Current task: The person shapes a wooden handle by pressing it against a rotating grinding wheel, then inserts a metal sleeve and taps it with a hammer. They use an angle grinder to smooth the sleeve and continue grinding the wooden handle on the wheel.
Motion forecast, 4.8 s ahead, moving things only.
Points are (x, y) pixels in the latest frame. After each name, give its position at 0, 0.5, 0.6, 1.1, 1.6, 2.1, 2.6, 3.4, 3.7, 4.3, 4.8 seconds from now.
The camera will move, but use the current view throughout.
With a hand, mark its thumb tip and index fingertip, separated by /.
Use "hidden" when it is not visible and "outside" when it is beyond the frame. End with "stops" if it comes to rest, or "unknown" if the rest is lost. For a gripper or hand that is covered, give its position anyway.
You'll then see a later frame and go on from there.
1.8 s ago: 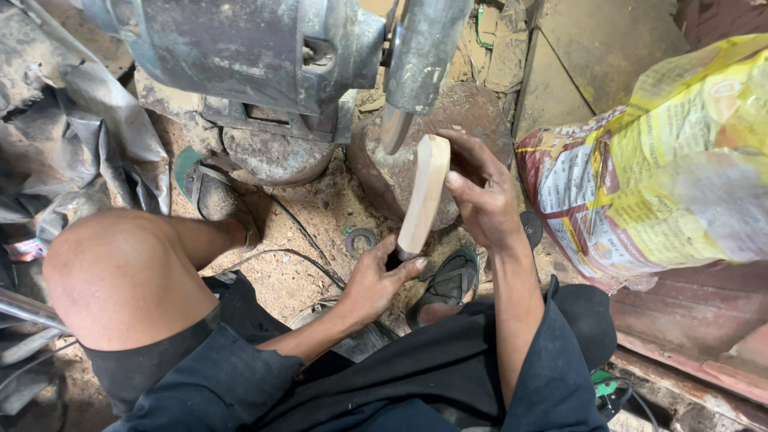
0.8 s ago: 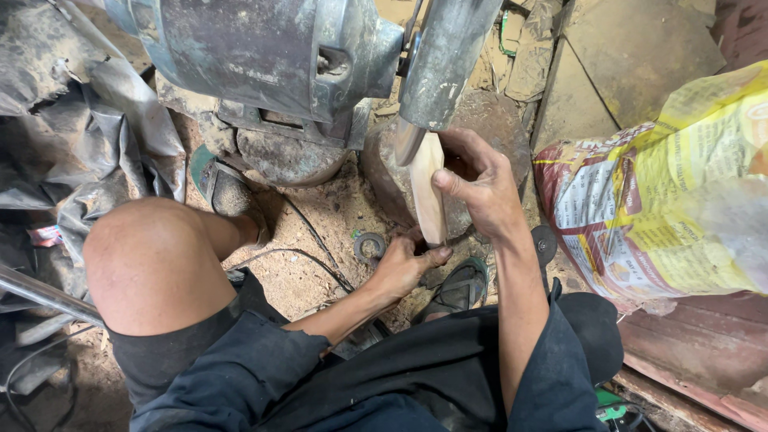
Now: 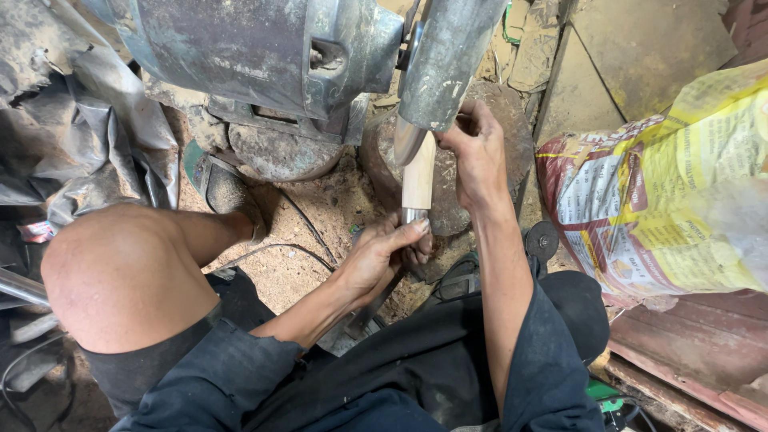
knife with curved wooden handle and metal sleeve: (418, 185) (425, 157) (426, 154) (430, 146) (459, 167) (466, 200) (442, 163) (435, 149) (435, 149) (429, 167) (423, 215)
left hand: (420, 224)/(423, 230) (426, 192)/(431, 205) (425, 187)/(433, 202) (427, 176)/(435, 187) (452, 223)/(432, 205) (455, 253)/(433, 233) (444, 212)/(442, 216) (436, 176)/(439, 184) (435, 174)/(439, 185) (431, 208)/(437, 214) (431, 273)/(430, 271)
right hand: (436, 122)/(445, 107) (453, 99)/(457, 84) (455, 95)/(458, 81) (459, 97)/(457, 78) (496, 110)/(469, 111) (502, 153)/(481, 136) (470, 126)/(471, 92) (453, 102)/(461, 70) (453, 101)/(466, 65) (441, 130)/(466, 96) (431, 189)/(449, 135)

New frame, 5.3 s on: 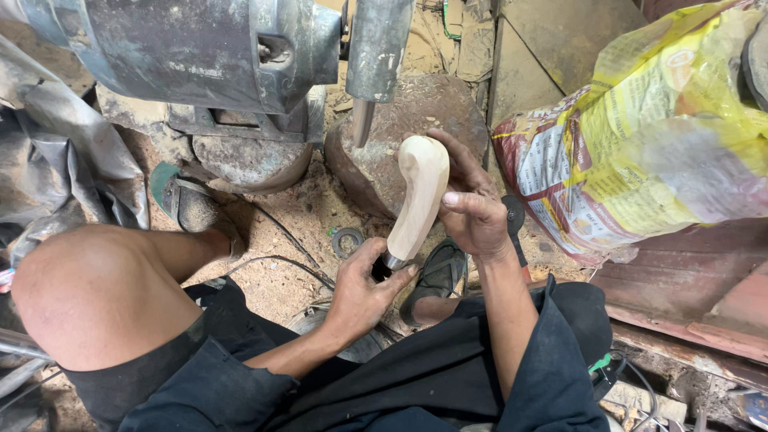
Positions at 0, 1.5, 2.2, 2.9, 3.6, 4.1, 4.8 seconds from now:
knife with curved wooden handle and metal sleeve: (416, 214) (381, 162) (388, 124) (384, 116) (381, 121) (378, 139) (374, 179)
left hand: (413, 272)/(405, 250) (394, 206)/(397, 214) (394, 163)/(395, 167) (387, 137)/(389, 143) (387, 143)/(387, 146) (383, 173)/(389, 180) (395, 229)/(397, 235)
right hand: (453, 203)/(435, 133) (384, 109)/(388, 90) (403, 114)/(400, 108) (392, 90)/(386, 82) (385, 102)/(387, 85) (377, 130)/(382, 117) (381, 183)/(386, 159)

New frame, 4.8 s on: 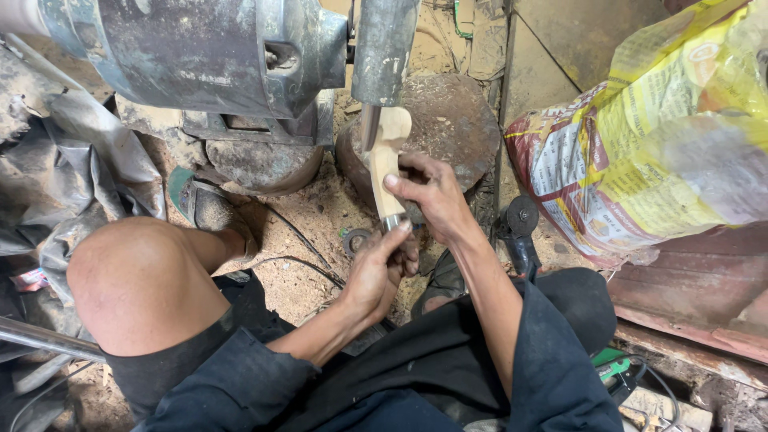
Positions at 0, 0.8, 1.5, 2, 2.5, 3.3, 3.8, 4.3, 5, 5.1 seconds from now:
knife with curved wooden handle and metal sleeve: (384, 180) (406, 199) (382, 153) (386, 124) (389, 114) (379, 152) (427, 184) (438, 192) (423, 173) (423, 170)
left hand: (404, 228)/(406, 234) (420, 245)/(433, 253) (395, 193)/(407, 195) (393, 153)/(397, 155) (391, 142)/(394, 141) (379, 183)/(400, 194) (420, 242)/(422, 234) (442, 251)/(422, 249) (428, 222)/(421, 220) (430, 221)/(417, 222)
right hand: (390, 184)/(396, 161) (422, 189)/(409, 165) (387, 130)/(379, 120) (394, 97)/(391, 89) (394, 82)/(388, 76) (384, 133)/(393, 111) (451, 181)/(427, 166) (462, 179)/(421, 164) (444, 166)/(420, 152) (447, 168)/(419, 154)

